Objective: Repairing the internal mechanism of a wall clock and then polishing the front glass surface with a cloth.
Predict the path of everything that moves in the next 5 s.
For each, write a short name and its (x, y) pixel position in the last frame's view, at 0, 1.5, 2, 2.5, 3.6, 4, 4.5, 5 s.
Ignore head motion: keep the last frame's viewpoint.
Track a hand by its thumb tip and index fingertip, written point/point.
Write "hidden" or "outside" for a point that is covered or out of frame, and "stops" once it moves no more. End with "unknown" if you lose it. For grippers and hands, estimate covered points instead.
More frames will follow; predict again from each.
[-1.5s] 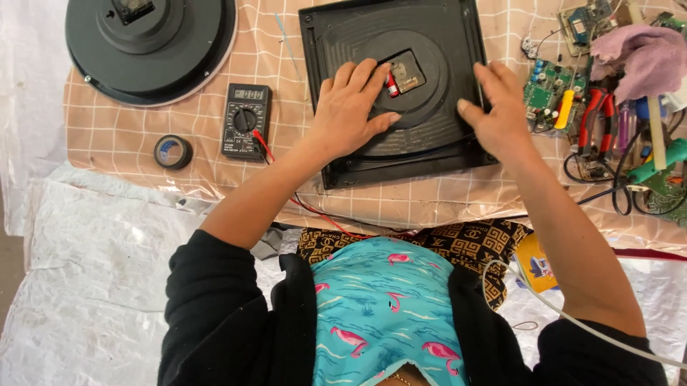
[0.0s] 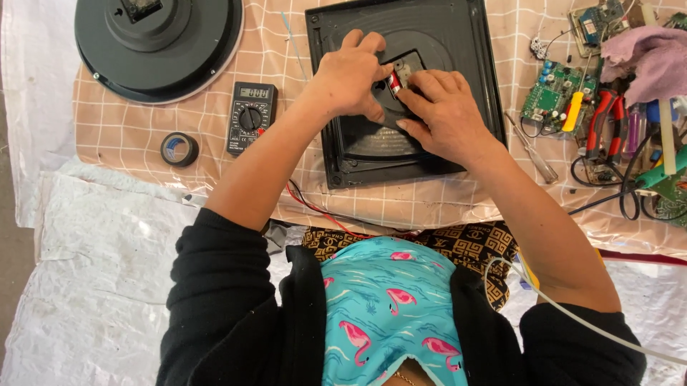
square wall clock with red-brown frame: (406, 86) (407, 93) (404, 92) (409, 98) (408, 83) (410, 90) (420, 162) (404, 140)
left hand: (383, 121)/(382, 76) (386, 118)/(388, 64) (384, 124)/(383, 60) (347, 130)/(311, 84) (345, 108)/(342, 104) (327, 122)/(331, 112) (300, 167)/(322, 170) (202, 154)/(256, 71)
right hand: (399, 121)/(401, 94) (385, 132)/(396, 75) (462, 180)/(478, 142) (475, 191)/(499, 166) (472, 184)/(505, 152) (491, 181)/(519, 149) (540, 169)/(552, 140) (514, 83)/(499, 79)

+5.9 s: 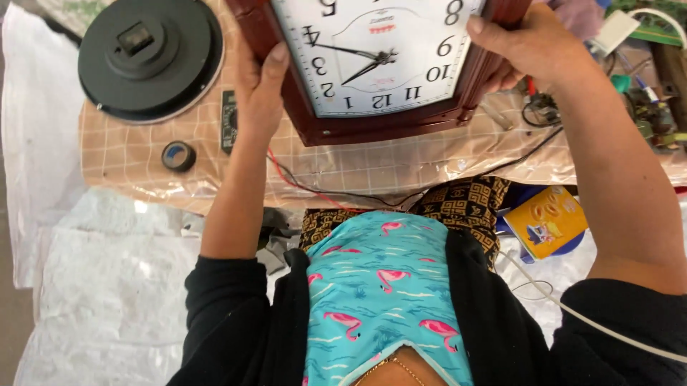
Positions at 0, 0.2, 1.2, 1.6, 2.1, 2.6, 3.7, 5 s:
square wall clock with red-brown frame: (384, 48) (380, 55) (385, 56) (386, 54) (352, 19) (382, 21) (382, 82) (372, 79)
left hand: (281, 48)/(267, 14) (285, 52)/(274, 20) (299, 74)/(301, 49) (298, 66)/(295, 41) (272, 68)/(278, 58) (325, 92)/(322, 85) (266, 83)/(286, 80) (254, 102)/(287, 82)
right hand: (470, 28)/(483, 35) (460, 29)/(471, 46) (460, 33)/(471, 47) (458, 36)/(470, 43) (469, 63)/(500, 30) (422, 87)/(440, 58) (478, 38)/(469, 10) (431, 93)/(434, 69)

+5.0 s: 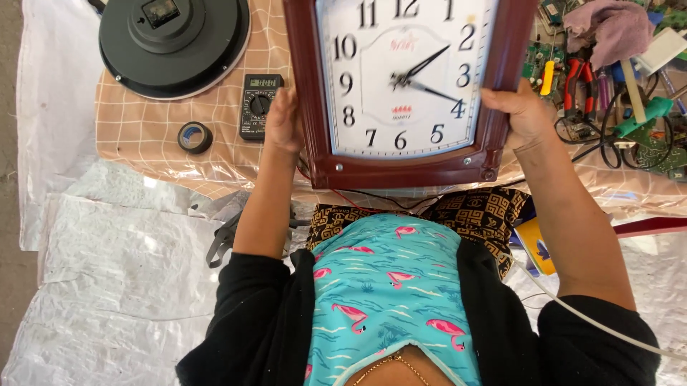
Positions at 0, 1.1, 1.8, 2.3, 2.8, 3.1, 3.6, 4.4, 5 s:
square wall clock with red-brown frame: (404, 75) (404, 92) (403, 94) (404, 94) (403, 94) (403, 94) (405, 94) (412, 86) (413, 88)
left hand: (277, 87)/(312, 69) (335, 87)/(340, 82) (336, 97)/(339, 92) (336, 97)/(339, 92) (334, 101)/(334, 94) (334, 100)/(335, 97) (300, 78)/(306, 70) (318, 69)/(359, 58) (322, 67)/(361, 55)

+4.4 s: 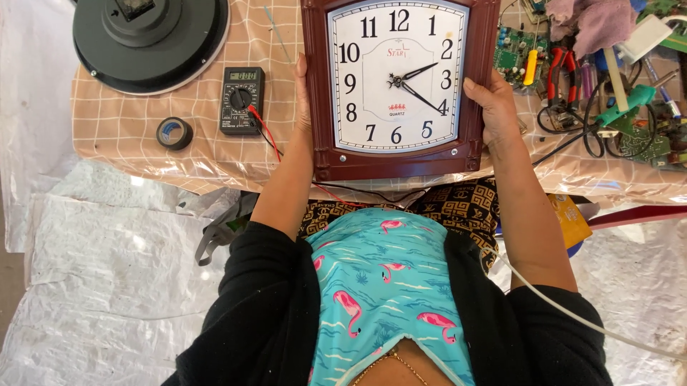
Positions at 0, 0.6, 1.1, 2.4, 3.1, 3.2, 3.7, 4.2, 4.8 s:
pink cloth: (597, 21) (597, 21) (597, 21) (597, 21) (577, 4) outside outside outside outside
left hand: (300, 64)/(343, 52) (303, 61)/(345, 48) (302, 62)/(340, 48) (299, 63)/(324, 45) (304, 55)/(335, 44) (305, 56)/(331, 48) (312, 63)/(334, 54) (323, 90)/(325, 85) (319, 83)/(339, 66)
right hand: (464, 83)/(469, 61) (464, 84)/(468, 63) (463, 83)/(467, 64) (474, 72)/(481, 60) (578, 6)/(572, 3) outside outside outside outside

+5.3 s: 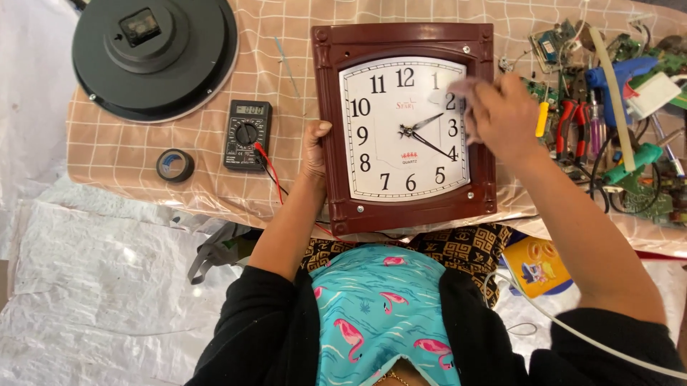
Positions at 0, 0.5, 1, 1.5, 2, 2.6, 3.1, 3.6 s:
square wall clock with red-brown frame: (407, 130) (406, 127) (404, 91) (410, 89) (407, 89) stops
pink cloth: (468, 105) (483, 191) (430, 22) (333, 43) (326, 156) (436, 165) (494, 95) (475, 130)
left hand: (330, 128)/(350, 108) (326, 111)/(339, 101) (326, 58)/(348, 55) (312, 64)/(341, 46) (325, 59)/(347, 54) (330, 61)/(351, 58) (331, 62)/(345, 61) (331, 67)/(344, 64)
right hand: (465, 89)/(465, 89) (476, 176)/(479, 185) outside (335, 37)/(349, 45) (337, 160)/(340, 153) (432, 196)/(423, 168) (493, 94)/(489, 79) (479, 131)/(473, 116)

